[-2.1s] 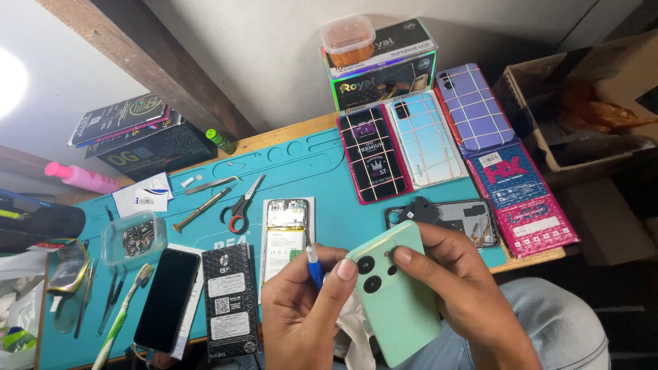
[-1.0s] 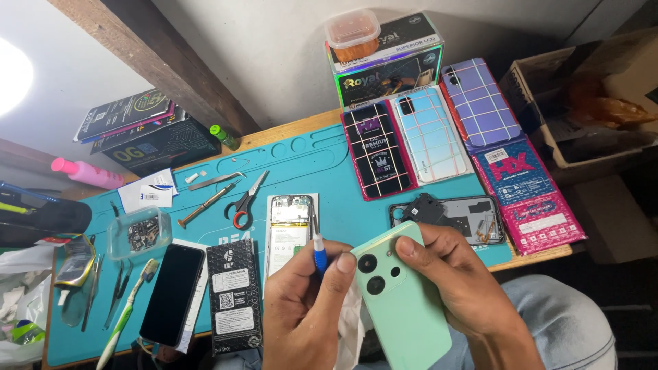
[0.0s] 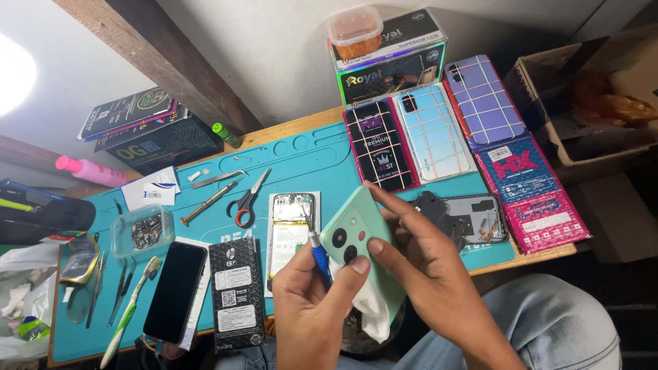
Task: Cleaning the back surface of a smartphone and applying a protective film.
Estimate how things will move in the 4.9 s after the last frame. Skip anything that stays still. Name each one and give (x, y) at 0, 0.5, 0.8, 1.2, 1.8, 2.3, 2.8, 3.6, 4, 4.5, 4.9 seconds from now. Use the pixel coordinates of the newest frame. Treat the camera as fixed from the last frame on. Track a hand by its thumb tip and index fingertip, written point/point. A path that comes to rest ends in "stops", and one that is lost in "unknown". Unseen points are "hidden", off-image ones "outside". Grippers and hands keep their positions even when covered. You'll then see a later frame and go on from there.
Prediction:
mint green phone back cover: (365, 257) (396, 261) (396, 265) (399, 266) (438, 255) (424, 237) (420, 220) (412, 217) (402, 220) (406, 214) (308, 284)
blue-handled screwdriver: (319, 253) (292, 263) (306, 256) (318, 245) (330, 241) (349, 240) (325, 241) (394, 241) (399, 239) (376, 250) (248, 310)
white cleaning cloth: (372, 306) (344, 318) (348, 311) (360, 300) (372, 259) (373, 249) (322, 262) stops
left hand: (364, 259)/(361, 230) (336, 246)/(330, 251) (351, 244)/(342, 236) (359, 231)/(353, 230) (352, 238)/(358, 228) (357, 244)/(351, 223) (332, 234)/(342, 216) (397, 246)/(396, 229) (402, 246)/(399, 233) (381, 251)/(382, 238) (255, 297)/(264, 280)
right hand: (371, 243)/(366, 183) (422, 212)/(352, 223) (425, 220)/(379, 220) (423, 229)/(375, 207) (479, 190)/(399, 164) (466, 190)/(398, 161) (466, 191)/(403, 166) (464, 195)/(392, 168) (460, 195)/(379, 180) (455, 182)/(386, 181) (358, 223)/(284, 233)

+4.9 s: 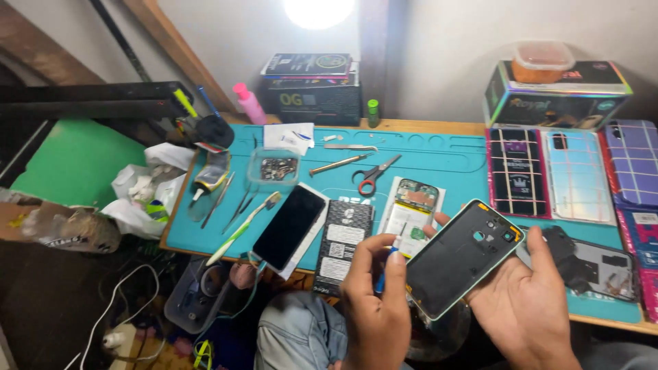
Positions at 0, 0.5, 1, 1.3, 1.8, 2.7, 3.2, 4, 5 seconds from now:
mint green phone back cover: (460, 259) (418, 295) (454, 269) (493, 250) (518, 267) (534, 257) (533, 261) (542, 246) (536, 244)
blue-handled screwdriver: (389, 262) (225, 209) (270, 188) hidden hidden (355, 145) stops
curved metal tweezers: (350, 147) (350, 147) (350, 147) (350, 147) (395, 173) (534, 252) (548, 250) (551, 243) (548, 238)
left hand: (394, 254)/(398, 244) (227, 212)/(227, 198) (273, 190)/(276, 175) (332, 161)/(337, 155) (370, 139)/(373, 136) (525, 254)/(519, 256) (540, 254)/(532, 250) (535, 255)/(529, 249) (535, 245)/(528, 244)
right hand: (533, 221)/(458, 206) (441, 264)/(415, 252) (432, 199)/(422, 178) (482, 206)/(475, 179) (524, 241)/(510, 217) (541, 252)/(527, 226) (550, 252)/(528, 225) (549, 248)/(503, 226) (537, 247)/(509, 267)

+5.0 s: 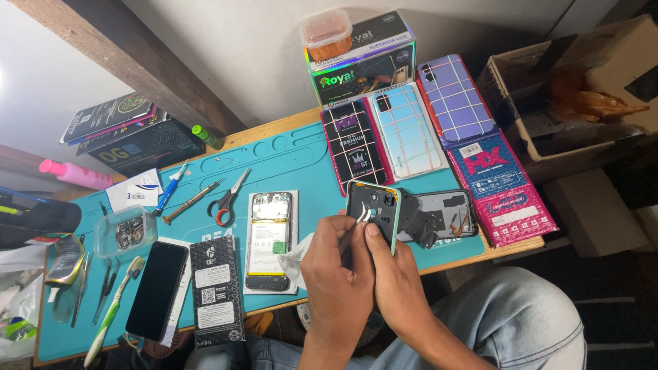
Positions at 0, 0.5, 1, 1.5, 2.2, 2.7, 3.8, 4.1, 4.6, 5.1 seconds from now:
mint green phone back cover: (371, 221) (364, 227) (330, 261) (333, 273) (340, 277) (342, 279) (356, 285) (342, 281) (340, 273) (359, 234)
left hand: (359, 227)/(357, 227) (352, 225)/(355, 232) (313, 252)/(329, 223) (331, 250)/(342, 233) (337, 251)/(349, 232) (334, 253)/(346, 236) (331, 279)/(320, 280) (329, 256)/(346, 252) (315, 247)/(338, 235) (324, 246)/(321, 231)
right hand: (371, 225)/(357, 252) (361, 245)/(344, 213) (351, 242)/(351, 224) (366, 229)/(355, 213) (361, 234)/(342, 214) (356, 234)/(339, 213) (358, 242)/(340, 224) (359, 240)/(345, 222) (353, 250)/(341, 212) (372, 224)/(355, 207)

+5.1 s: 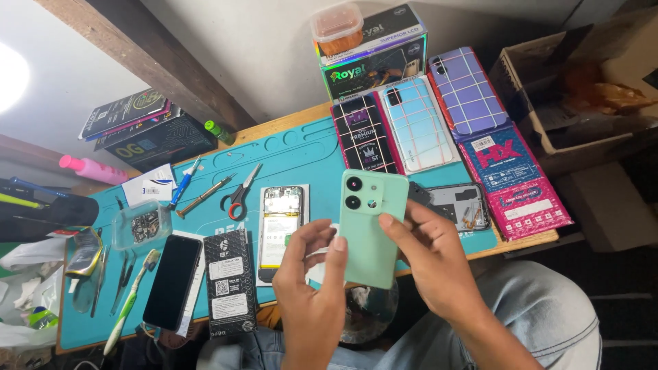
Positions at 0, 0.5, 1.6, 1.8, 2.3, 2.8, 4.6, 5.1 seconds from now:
mint green phone back cover: (371, 228) (375, 231) (376, 226) (371, 224) (369, 223) (372, 203) (384, 201) (367, 224)
translucent plastic film piece: (83, 295) (83, 295) (83, 295) (83, 295) (83, 295) (83, 295) (140, 278) (288, 253)
left hand: (337, 239)/(333, 225) (362, 225)/(341, 196) (360, 234)/(361, 226) (354, 229)/(359, 238) (352, 234)/(371, 244) (219, 256)/(234, 251) (113, 279)/(114, 275) (271, 245)/(270, 255)
right hand: (384, 218)/(367, 201) (379, 235)/(371, 209) (378, 225)/(375, 208) (384, 222)/(370, 208) (382, 226)/(359, 209) (380, 205)/(372, 182) (389, 204)/(395, 174) (370, 230)/(359, 207)

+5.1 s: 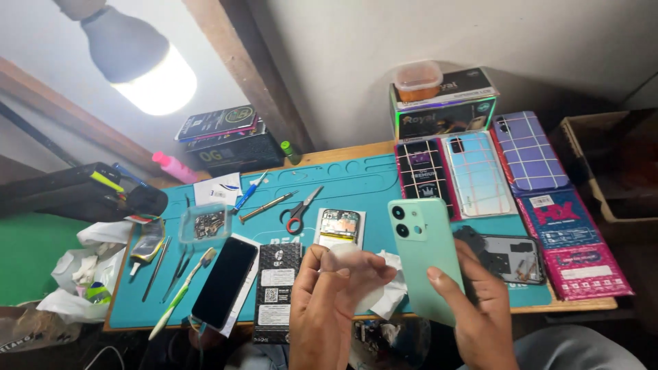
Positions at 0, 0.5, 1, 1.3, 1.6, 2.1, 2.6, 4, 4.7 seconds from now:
mint green phone back cover: (428, 259) (437, 253) (431, 252) (432, 252) (433, 254) (432, 257) (426, 251) (450, 242) (450, 241)
translucent plastic film piece: (355, 272) (392, 270) (376, 264) (392, 258) (388, 265) (402, 260) (401, 260) (387, 297) (378, 244)
left hand: (344, 261)/(342, 271) (394, 247)/(418, 241) (392, 252)/(390, 219) (430, 267)/(392, 225) (402, 254)/(404, 252) (413, 248)/(416, 252) (414, 246)/(412, 250) (390, 278)/(398, 285) (352, 250)/(380, 209)
right hand: (433, 265)/(420, 241) (440, 267)/(427, 243) (433, 276)/(435, 240) (435, 274)/(433, 240) (437, 272)/(432, 242) (440, 282)/(429, 241) (442, 290)/(426, 243) (468, 277)/(453, 234) (468, 271)/(451, 231)

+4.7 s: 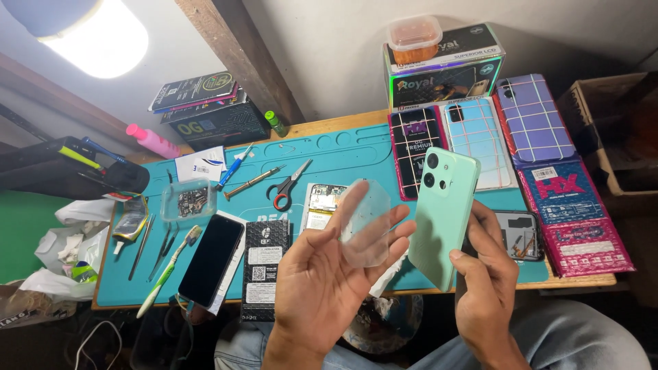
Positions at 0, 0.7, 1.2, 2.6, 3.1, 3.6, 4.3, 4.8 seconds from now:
mint green phone back cover: (443, 218) (435, 222) (436, 223) (452, 216) (443, 221) (435, 224) (430, 215) (428, 215)
translucent plastic film piece: (365, 223) (383, 222) (399, 220) (430, 247) (412, 241) (414, 233) (359, 193) (366, 202)
left hand: (336, 230)/(368, 185) (390, 222)/(363, 233) (408, 220)/(403, 218) (441, 239)/(433, 246) (426, 237)/(416, 240) (425, 236)/(416, 243) (378, 215)/(365, 202) (403, 213)/(397, 214)
right hand: (461, 250)/(445, 207) (451, 257)/(441, 205) (449, 262)/(437, 207) (450, 237)/(451, 199) (450, 239)/(439, 209) (455, 236)/(436, 217) (456, 225)/(430, 198) (448, 235)/(429, 202)

